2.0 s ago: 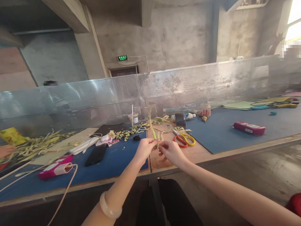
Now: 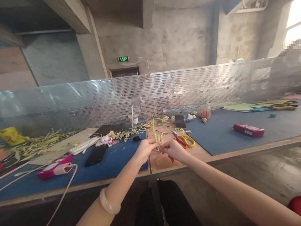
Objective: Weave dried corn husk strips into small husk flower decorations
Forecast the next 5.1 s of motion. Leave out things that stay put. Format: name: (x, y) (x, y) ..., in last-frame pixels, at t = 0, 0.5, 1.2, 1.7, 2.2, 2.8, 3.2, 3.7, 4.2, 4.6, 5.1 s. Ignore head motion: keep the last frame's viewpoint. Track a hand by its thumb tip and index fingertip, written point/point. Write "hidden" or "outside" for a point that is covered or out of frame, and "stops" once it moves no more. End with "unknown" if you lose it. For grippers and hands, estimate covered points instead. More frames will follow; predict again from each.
left hand: (162, 144)/(163, 145) (162, 142)/(162, 142) (161, 142)/(162, 142) (160, 141)/(161, 141) (158, 137)/(158, 137) (157, 138)/(158, 139) stops
right hand: (160, 150)/(162, 155) (159, 146)/(162, 150) (159, 149)/(161, 150) (159, 147)/(161, 149) (155, 141)/(156, 144) (157, 144)/(155, 147) (156, 146)/(154, 148) (156, 146)/(156, 149) (156, 146)/(156, 148) (157, 146)/(160, 150) (157, 144)/(158, 149)

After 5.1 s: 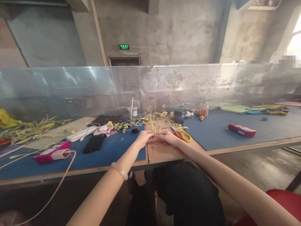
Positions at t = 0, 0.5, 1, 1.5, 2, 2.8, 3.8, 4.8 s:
left hand: (158, 134)/(158, 134) (158, 134)/(159, 134) (159, 134)/(160, 134) (158, 130)/(160, 133) (155, 127)/(154, 133) (158, 131)/(158, 136) (157, 124)/(158, 121) (159, 119)/(161, 122)
right hand: (156, 137)/(157, 142) (154, 140)/(156, 143) (155, 137)/(156, 141) (154, 139)/(159, 143) (159, 127)/(157, 134) (155, 124)/(154, 128) (156, 120)/(158, 125) (157, 122)/(156, 129)

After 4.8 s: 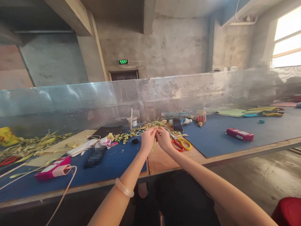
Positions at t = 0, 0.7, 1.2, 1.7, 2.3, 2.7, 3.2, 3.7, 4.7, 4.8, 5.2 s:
bunch of green corn husk strips: (155, 136) (154, 139) (153, 139) (152, 133) (145, 140) (142, 143) (142, 155) (150, 146) (144, 149) (144, 149) (146, 146)
scissors with red and yellow handles: (180, 143) (180, 143) (180, 143) (180, 143) (177, 142) (181, 130) (183, 146) (181, 149) (197, 159) (199, 160) (202, 164)
left hand: (157, 129)/(160, 131) (155, 128)/(158, 128) (155, 132)/(158, 134) (157, 134)/(159, 140) (154, 139)/(155, 144) (152, 139)/(154, 145) (156, 137)/(158, 142) (159, 143)/(160, 149) (164, 146)/(166, 151) (165, 145)/(167, 151) (165, 146)/(169, 149)
right hand: (156, 132)/(155, 138) (153, 134)/(153, 140) (154, 127)/(150, 130) (160, 122)/(155, 126) (176, 141)/(177, 140) (181, 133)/(186, 131) (178, 148)/(185, 148) (176, 152)/(182, 150) (191, 161)/(199, 164) (192, 163)/(200, 165) (196, 167)/(202, 170)

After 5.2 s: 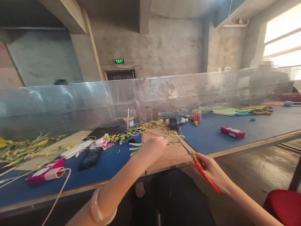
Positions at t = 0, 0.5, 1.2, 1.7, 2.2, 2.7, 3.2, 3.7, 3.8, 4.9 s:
bunch of green corn husk strips: (142, 146) (144, 144) (132, 142) (126, 145) (123, 148) (129, 152) (131, 155) (131, 155) (130, 155) (132, 161)
scissors with red and yellow handles: (197, 161) (199, 162) (192, 151) (190, 145) (189, 146) (189, 146) (187, 145) (187, 145) (187, 145) (171, 147)
left hand: (161, 145)/(165, 148) (162, 144)/(167, 147) (153, 138)/(156, 142) (148, 139)/(149, 143) (145, 141)/(146, 146) (148, 146)/(150, 145) (147, 146)/(151, 145) (144, 144)/(147, 144) (143, 143)/(146, 144) (146, 144)/(150, 149)
right hand: (191, 165)/(196, 168) (194, 167)/(198, 171) (191, 153)/(196, 153) (176, 146)/(175, 145) (198, 165)/(194, 164) (175, 189)/(178, 193) (187, 147)/(192, 150) (186, 146)/(193, 149) (186, 146)/(193, 148) (171, 153)/(176, 148)

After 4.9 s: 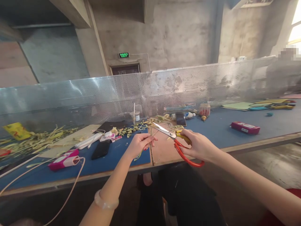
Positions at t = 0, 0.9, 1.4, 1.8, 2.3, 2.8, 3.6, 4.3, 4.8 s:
bunch of green corn husk strips: (140, 153) (152, 145) (154, 147) (154, 147) (155, 148) (154, 148) (154, 146) (155, 146) (153, 144)
scissors with red and yellow handles: (179, 141) (188, 153) (186, 152) (188, 155) (186, 153) (186, 153) (191, 149) (188, 152) (187, 143)
left hand: (153, 137)/(157, 141) (158, 145)/(159, 151) (160, 148)/(162, 155) (160, 148)/(162, 154) (162, 149)/(164, 155) (159, 150)/(161, 156) (159, 146)/(159, 153) (161, 148)/(161, 154) (158, 143)/(161, 150)
right hand: (179, 146)/(184, 142) (187, 158)/(195, 156) (186, 160)/(189, 153) (189, 162)/(189, 153) (186, 160)/(187, 152) (186, 160)/(186, 151) (188, 157)/(190, 150) (187, 160)/(189, 155) (185, 149)/(189, 145)

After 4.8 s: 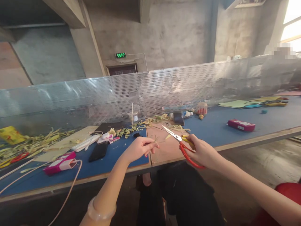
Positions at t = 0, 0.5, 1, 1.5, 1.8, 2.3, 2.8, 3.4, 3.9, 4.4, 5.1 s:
bunch of green corn husk strips: (150, 144) (144, 157) (149, 169) (141, 153) (128, 152) (124, 154) (125, 155) (126, 157) stops
small bundle of black thread: (136, 135) (136, 135) (136, 135) (136, 135) (136, 135) (136, 135) (140, 136) (137, 135) (142, 138) (144, 138) (148, 133)
left hand: (156, 144)/(159, 150) (153, 135)/(156, 139) (161, 146)/(162, 154) (150, 132)/(151, 135) (130, 133)/(130, 136) (120, 139)/(118, 139) (121, 136)/(121, 138) (125, 135)/(123, 140) (130, 137)/(131, 141) stops
right hand: (183, 148)/(187, 144) (175, 134)/(175, 133) (158, 145)/(161, 148) (142, 128)/(150, 132) (137, 122)/(137, 127) (140, 138)/(140, 135) (140, 131)/(141, 129) (142, 114)/(140, 113) (131, 127)/(131, 125) (134, 134)/(135, 134) (147, 125)/(147, 127)

